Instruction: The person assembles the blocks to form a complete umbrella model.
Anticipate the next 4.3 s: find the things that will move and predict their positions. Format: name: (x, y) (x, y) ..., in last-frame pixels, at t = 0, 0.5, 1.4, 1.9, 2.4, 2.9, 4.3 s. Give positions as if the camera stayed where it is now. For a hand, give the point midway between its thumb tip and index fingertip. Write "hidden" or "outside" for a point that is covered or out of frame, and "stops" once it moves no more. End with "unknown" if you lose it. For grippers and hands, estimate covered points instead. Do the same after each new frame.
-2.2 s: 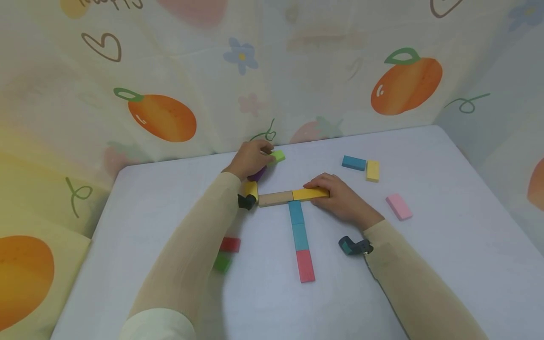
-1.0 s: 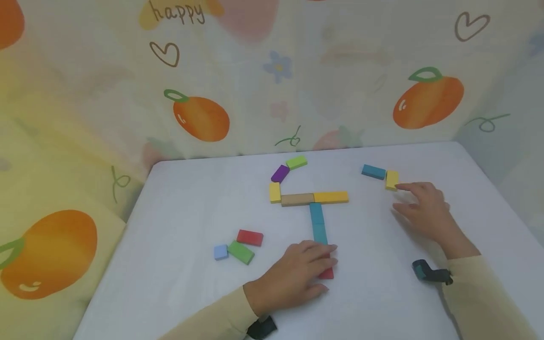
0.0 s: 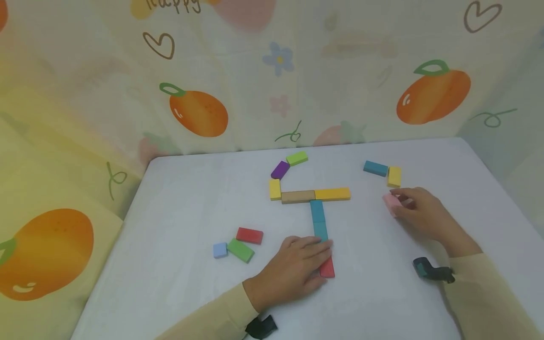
pink block: (393, 204) (373, 195) (355, 185) stops
right hand: (385, 200) (364, 190) (347, 178) (351, 180) (349, 185) (346, 184) (356, 173)

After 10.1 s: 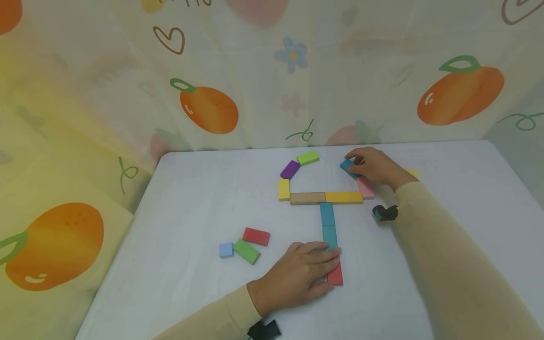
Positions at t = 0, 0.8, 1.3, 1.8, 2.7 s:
right hand: (341, 165) (341, 166) (341, 165) (348, 151) (402, 140)

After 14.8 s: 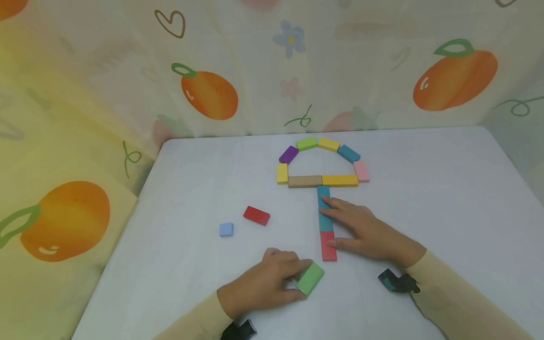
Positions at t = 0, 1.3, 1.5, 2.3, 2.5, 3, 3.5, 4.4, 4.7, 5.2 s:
green block: (310, 279) (321, 277) stops
dark red block: (257, 215) (257, 215) (257, 215) (257, 215) (257, 215) (257, 215) (257, 215) (257, 215) (256, 214) (267, 223)
left hand: (305, 280) (317, 280) (318, 281) (316, 285) (316, 285) (316, 283) (316, 282) (252, 213) (252, 214) (261, 224)

